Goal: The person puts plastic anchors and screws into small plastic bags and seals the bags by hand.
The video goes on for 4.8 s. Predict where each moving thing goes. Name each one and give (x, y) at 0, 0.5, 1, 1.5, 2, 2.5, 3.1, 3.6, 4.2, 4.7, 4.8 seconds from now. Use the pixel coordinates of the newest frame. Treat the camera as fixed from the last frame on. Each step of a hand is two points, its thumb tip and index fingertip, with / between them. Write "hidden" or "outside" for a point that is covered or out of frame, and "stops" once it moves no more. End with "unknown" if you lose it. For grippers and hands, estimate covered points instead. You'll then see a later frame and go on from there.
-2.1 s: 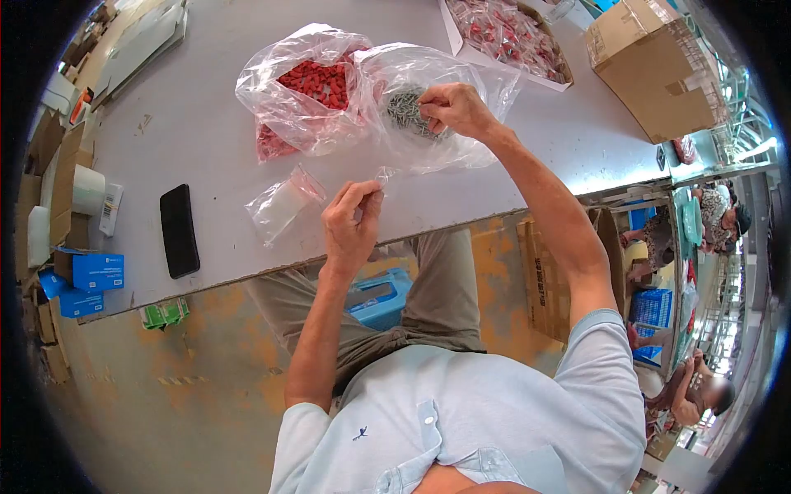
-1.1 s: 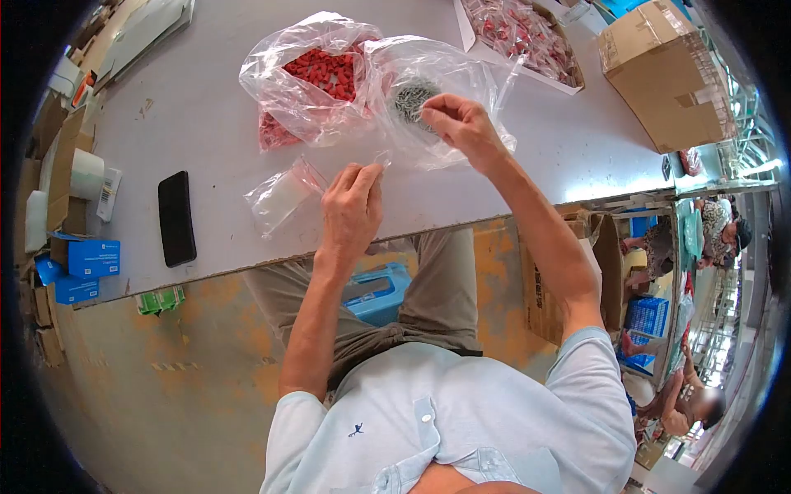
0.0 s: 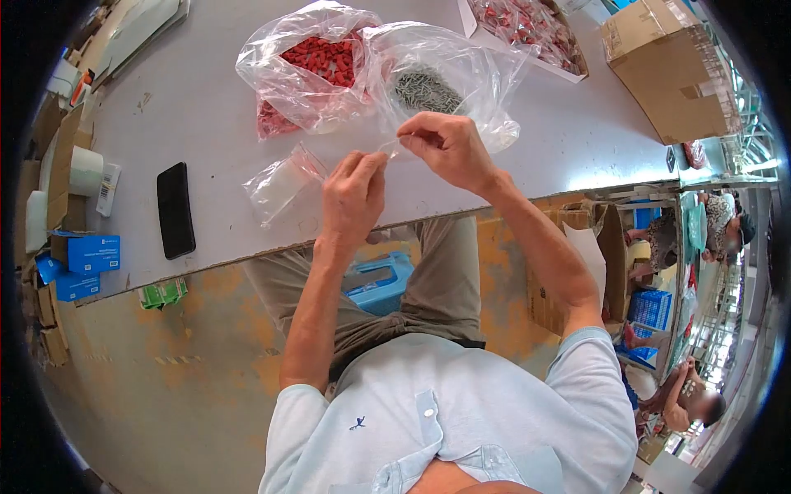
small clear zip bag: (388, 153) (377, 155) (379, 159) (375, 152) (373, 153) (378, 155) (385, 157) (390, 158) (401, 168) stops
left hand: (379, 166)/(382, 154) (361, 157)/(362, 151) (366, 162)/(368, 156) (367, 163)/(366, 156) (363, 165)/(364, 156) (365, 166)/(368, 168) (373, 163)/(377, 154) (378, 165)/(382, 158) (381, 168)/(384, 159) (378, 150)/(380, 142) (382, 147)/(384, 145)
right hand: (406, 137)/(403, 132) (420, 128)/(420, 130) (401, 100)/(396, 102) (329, 74)/(321, 70) (307, 68)/(303, 64) (355, 118)/(359, 111) (390, 141)/(384, 135) (385, 137)/(381, 129) (403, 158)/(401, 152) (416, 145)/(407, 152) (421, 143)/(413, 149)

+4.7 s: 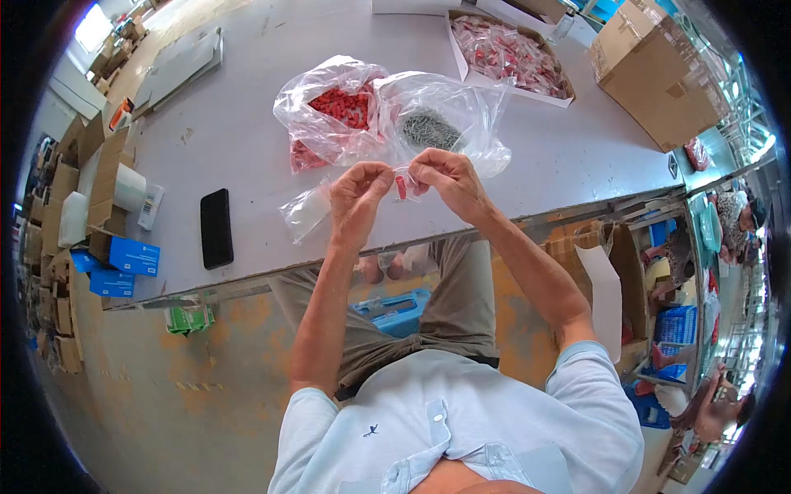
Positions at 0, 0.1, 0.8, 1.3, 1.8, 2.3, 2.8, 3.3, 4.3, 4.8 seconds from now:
small clear zip bag: (403, 183) (405, 180) (416, 196) (420, 196) (427, 187) (427, 200) (433, 208) (433, 199) (473, 121) hidden
red plastic anchor: (402, 186) (402, 184) (414, 204) (416, 204) (432, 191) (431, 205) (435, 213) (436, 204) (471, 121) hidden
left hand: (388, 173)/(389, 168) (390, 170)/(392, 169) (412, 181)/(413, 179) (413, 183)/(414, 180) (404, 179)/(401, 173) (409, 186)/(414, 186) (417, 198)/(420, 197) (418, 187)/(422, 181) (415, 187)/(415, 182) (386, 211)/(384, 208)
right hand: (416, 167)/(410, 173) (419, 164)/(414, 170) (426, 176)/(421, 178) (429, 176)/(425, 179) (450, 168)/(445, 172) (444, 179)/(438, 180) (439, 204)/(438, 202) (450, 191)/(441, 189) (497, 116)/(490, 116) (459, 136)/(454, 137)

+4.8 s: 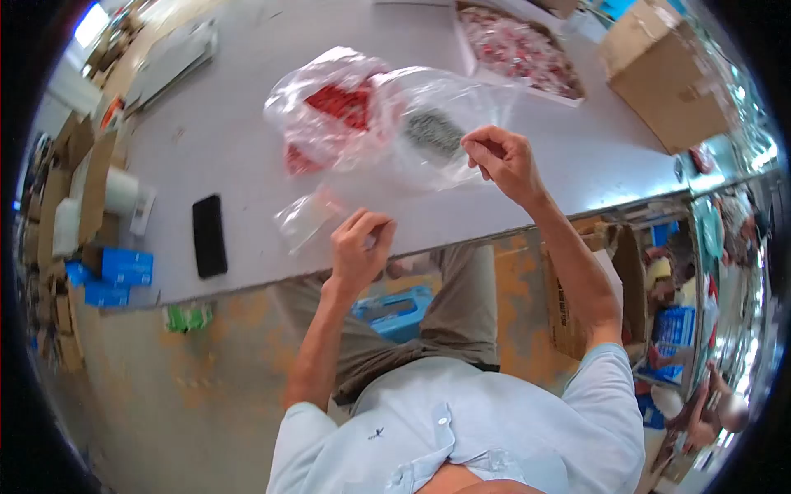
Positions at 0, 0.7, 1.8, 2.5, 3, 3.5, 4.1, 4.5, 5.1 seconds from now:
small clear zip bag: hidden hidden (358, 173) (404, 229) (388, 218) (412, 232) (414, 234) (418, 230) (427, 238)
left hand: (388, 223)/(385, 221) (321, 234)/(321, 216) (321, 229)/(313, 209) (396, 234)/(397, 226) (396, 229)/(390, 233) (407, 234)/(401, 237) (411, 231)/(408, 229) (410, 230)/(409, 229) (430, 225)/(426, 232)
right hand: (468, 144)/(463, 144) (338, 202)/(346, 198) (363, 182)/(359, 181) (411, 224)/(411, 220) (419, 229)/(421, 223) (419, 226)/(414, 229) (416, 226)/(419, 237) (425, 225)/(424, 226) (439, 225)/(437, 226)

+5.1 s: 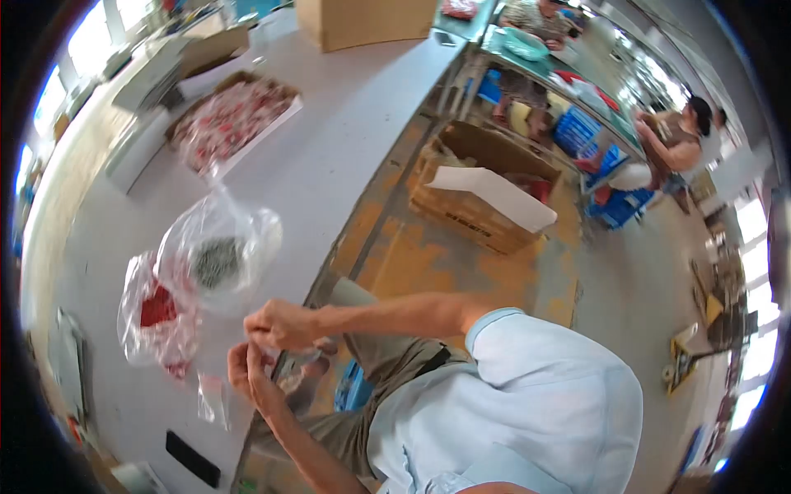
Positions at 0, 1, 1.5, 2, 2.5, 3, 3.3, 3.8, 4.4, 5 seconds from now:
small clear zip bag: (261, 350) hidden hidden (279, 328) (296, 334) (289, 337) (273, 338) (241, 321) stops
left hand: (253, 340)/(257, 346) (268, 316)/(273, 321) (261, 322)/(262, 324) (275, 330)/(272, 325) (280, 338)/(282, 333) (289, 349)/(284, 344) (267, 347)/(263, 343) (243, 333)/(241, 328) stops
right hand: (257, 335)/(260, 334) (280, 319)/(283, 313) (287, 320)/(292, 312) (280, 317)/(287, 310) (285, 328)/(284, 326) (278, 328)/(279, 328) (259, 322)/(263, 323) (231, 262)/(222, 258) (231, 271)/(223, 266) (224, 267)/(219, 264)

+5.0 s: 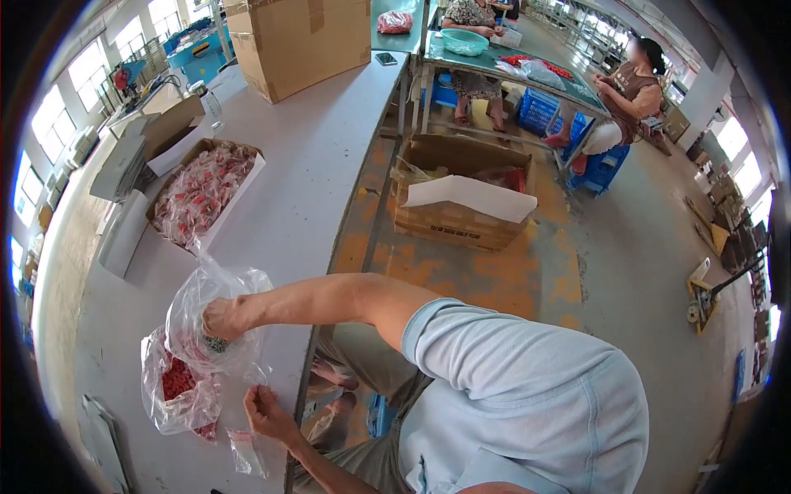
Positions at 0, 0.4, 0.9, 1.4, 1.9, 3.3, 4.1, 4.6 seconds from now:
small metal screw: hidden hidden hidden hidden hidden (244, 384) (270, 385) hidden
right hand: (227, 331)/(222, 329) (229, 330)/(224, 328) (228, 330)/(226, 329) (231, 328)/(227, 332) (223, 338)/(215, 339) (245, 379)/(240, 377) (248, 376)/(251, 375) (256, 377)/(256, 376)

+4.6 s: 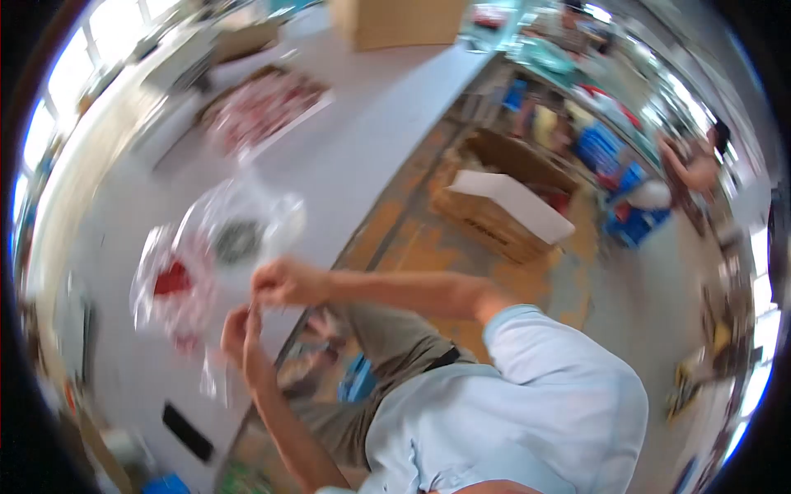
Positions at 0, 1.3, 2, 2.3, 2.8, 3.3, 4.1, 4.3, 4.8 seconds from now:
small clear zip bag: (262, 309) (295, 304) (301, 308) (304, 313) (308, 315) (310, 312) (329, 319) (331, 325) (338, 323)
left hand: (253, 308)/(254, 310) (280, 299)/(279, 303) (287, 305)/(283, 306) (287, 308)/(283, 307) (289, 309)/(289, 310) (287, 307)/(289, 307) (310, 311)/(306, 311) (308, 311)/(306, 311) (315, 310)/(312, 312)
right hand: (260, 299)/(260, 298) (291, 297)/(290, 298) (301, 299)/(304, 299) (309, 300)/(311, 301) (313, 305)/(313, 306) (317, 303)/(320, 305) (331, 301)/(333, 303) (335, 308)/(338, 308) (346, 303)/(345, 305)

